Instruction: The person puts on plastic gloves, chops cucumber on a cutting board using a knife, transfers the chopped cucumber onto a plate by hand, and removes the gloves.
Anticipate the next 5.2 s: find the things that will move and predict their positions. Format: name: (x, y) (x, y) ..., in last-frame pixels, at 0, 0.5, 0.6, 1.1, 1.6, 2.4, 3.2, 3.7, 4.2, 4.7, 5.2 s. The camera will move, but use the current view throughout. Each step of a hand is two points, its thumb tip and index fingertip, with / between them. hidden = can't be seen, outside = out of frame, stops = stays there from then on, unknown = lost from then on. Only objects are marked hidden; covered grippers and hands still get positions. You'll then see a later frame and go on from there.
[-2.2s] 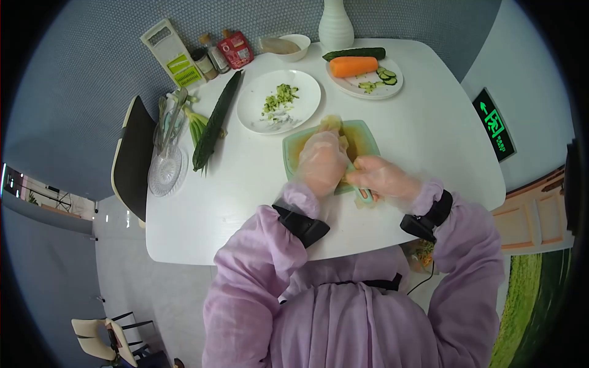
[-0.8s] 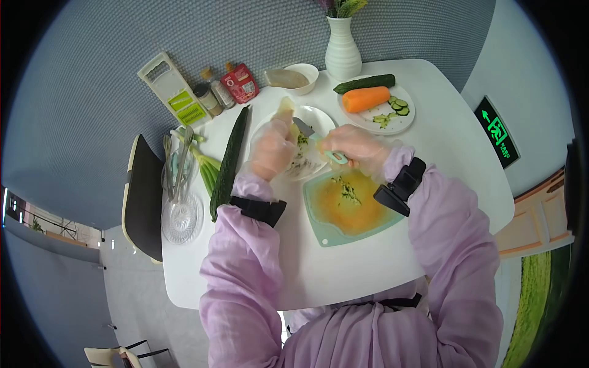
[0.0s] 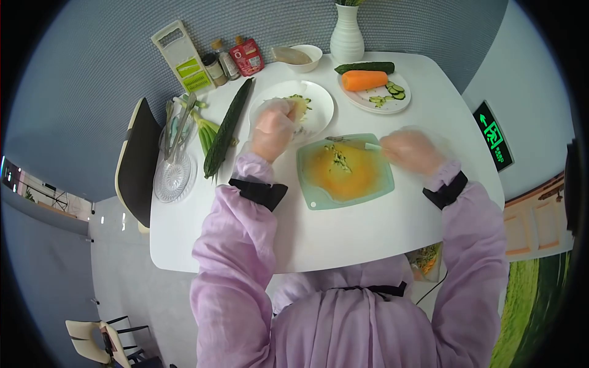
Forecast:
knife with mint green handle: (364, 145) (376, 148) (369, 143) (369, 139) (378, 147) (364, 182) (355, 202) (303, 133) (316, 122) (353, 142) (368, 159)
bunch of diced cucumber: (340, 161) (340, 161) (340, 161) (340, 161) (340, 161) (344, 163) (317, 128) (297, 104) stops
left hand: (294, 112)/(293, 110) (314, 130)/(309, 131) (318, 129)/(312, 131) (313, 130)/(309, 129) (324, 134)/(315, 141) (339, 149)/(336, 140) (345, 157)/(345, 146) (284, 88)/(285, 78) (283, 103)/(281, 100) (289, 115)/(284, 117) (307, 125)/(306, 127)
right hand: (387, 152)/(392, 149) (394, 145)/(395, 146) (389, 141)/(390, 141) (385, 131)/(381, 129) (394, 144)/(393, 144) (371, 196)/(376, 202) (354, 200)/(359, 210) (298, 123)/(308, 135) (324, 127)/(330, 141) (371, 150)/(379, 155) (387, 164)/(394, 164)

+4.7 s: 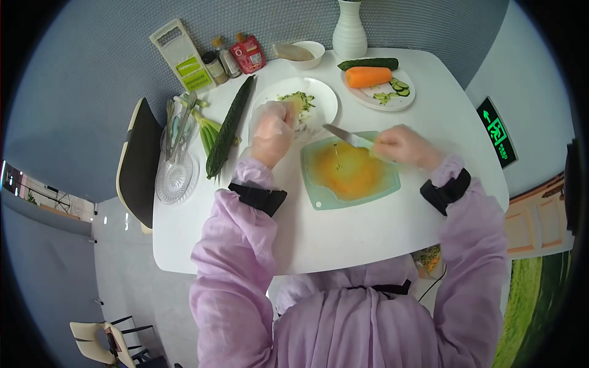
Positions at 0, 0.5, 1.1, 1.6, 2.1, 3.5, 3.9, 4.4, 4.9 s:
knife with mint green handle: (359, 141) (373, 158) (369, 182) (354, 195) (344, 167) (312, 125) (313, 120) (327, 117) (362, 120)
left hand: (293, 113)/(288, 115) (311, 123)/(310, 125) (328, 142)/(332, 133) (331, 146)/(338, 142) (313, 111)/(311, 102) (265, 87)/(290, 89) (257, 84)/(275, 89) (248, 77)/(264, 80) (280, 100)/(277, 100)
right hand: (377, 148)/(385, 154) (393, 163)/(400, 163) (380, 191)/(389, 197) (360, 205)/(366, 213) (350, 181)/(360, 195) (322, 138)/(333, 149) (323, 128)/(331, 139) (332, 130)/(339, 139) (372, 131)/(379, 143)

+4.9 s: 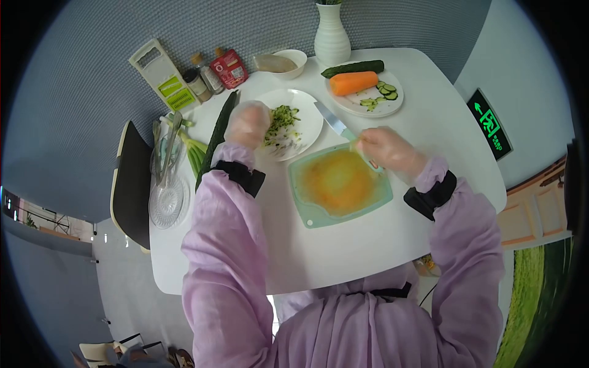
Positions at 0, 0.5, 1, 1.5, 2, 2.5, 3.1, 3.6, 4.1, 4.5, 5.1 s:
knife with mint green handle: (348, 134) (348, 137) (357, 156) (356, 172) (356, 173) (361, 176) (361, 174) (361, 163) stops
bunch of cucumber strips: (370, 103) (370, 103) (370, 103) (370, 103) (370, 103) hidden hidden hidden hidden (338, 175) (337, 178)
left hand: (264, 116)/(261, 116) (282, 113)/(276, 113) (290, 103)/(275, 106) (301, 100)/(296, 97) (368, 101)/(363, 97) (376, 103)/(370, 99) (380, 100)/(374, 95) (334, 119)/(328, 115) (333, 171)/(327, 168) (329, 184)/(325, 168) (324, 176)/(327, 169)
right hand: (359, 145)/(368, 156) (359, 147)/(366, 158) (370, 163)/(381, 166) (373, 179)/(382, 182) (372, 180)/(380, 183) (373, 178)/(373, 185) (374, 177)/(377, 184) (376, 175)/(379, 181) stops

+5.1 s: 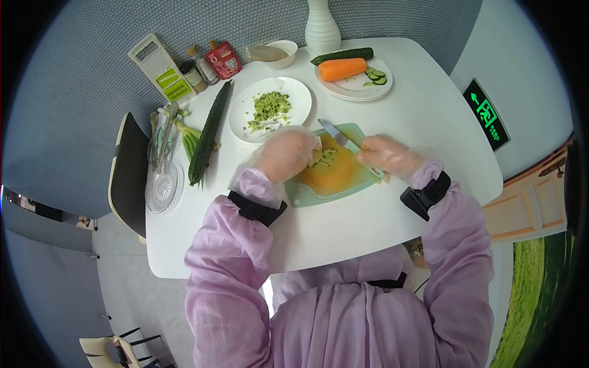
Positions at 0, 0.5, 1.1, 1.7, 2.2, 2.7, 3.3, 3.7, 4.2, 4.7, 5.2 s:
left hand: (310, 156)/(314, 149) (317, 156)/(313, 149) (331, 91)/(320, 86) (342, 75)/(331, 62) (337, 69)/(328, 66) (336, 71)/(327, 67) (337, 79)/(329, 69) (337, 79)/(331, 69) (320, 77)/(312, 58) (295, 142)/(294, 132) (297, 153)/(297, 142)
right hand: (359, 157)/(369, 162) (360, 157)/(369, 163) (361, 162)/(366, 158) (379, 125)/(389, 129) (363, 79)/(363, 76) (356, 78)/(355, 77) (373, 84)/(374, 82) (365, 83)/(365, 82) (359, 84)/(359, 83) (332, 151)/(327, 151) (327, 148)/(325, 146)

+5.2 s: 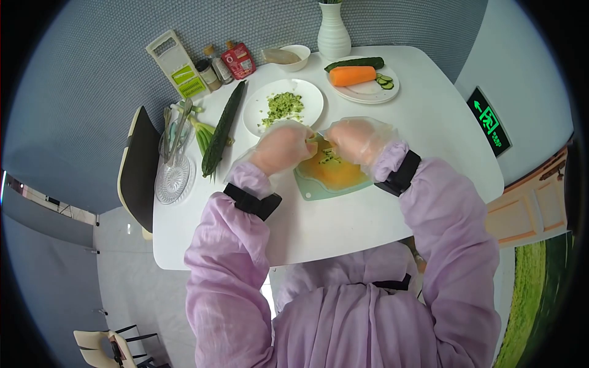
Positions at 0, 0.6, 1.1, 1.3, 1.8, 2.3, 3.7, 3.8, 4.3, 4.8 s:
knife with mint green handle: hidden (355, 148) (361, 147) (367, 152) (356, 162) (362, 151) (360, 146) (358, 148) (354, 157) (350, 159)
bunch of cucumber strips: (329, 157) (335, 154) (339, 154) (340, 154) (339, 154) (337, 148) stops
left hand: (311, 148)/(311, 138) (328, 161)/(322, 151) (329, 157)/(324, 152) (326, 153)/(324, 152) (329, 157)/(323, 153) (327, 153)/(323, 150) (322, 145)/(318, 143) (328, 147)/(324, 146) (326, 153)/(323, 155) (331, 145)/(323, 155)
right hand: (338, 145)/(337, 143) (370, 155)/(379, 148) (367, 158)/(377, 155) (373, 162)/(381, 161) (363, 175)/(366, 176) (367, 161)/(374, 162) (365, 155)/(373, 154) (363, 157)/(372, 157) (361, 167)/(368, 168) (359, 170)/(362, 170)

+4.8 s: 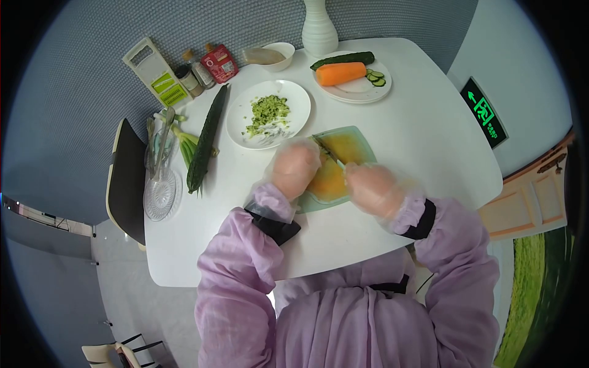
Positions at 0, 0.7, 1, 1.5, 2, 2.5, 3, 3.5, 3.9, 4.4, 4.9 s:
left hand: (320, 154)/(312, 163) (317, 161)/(314, 162) (315, 159)/(313, 162) (312, 162)/(312, 163) (314, 161)/(313, 164) (315, 162)/(315, 164) (314, 161)/(307, 158) (309, 154)/(301, 156) (310, 167)/(308, 164) (309, 166)/(309, 165) (303, 171)/(303, 168)

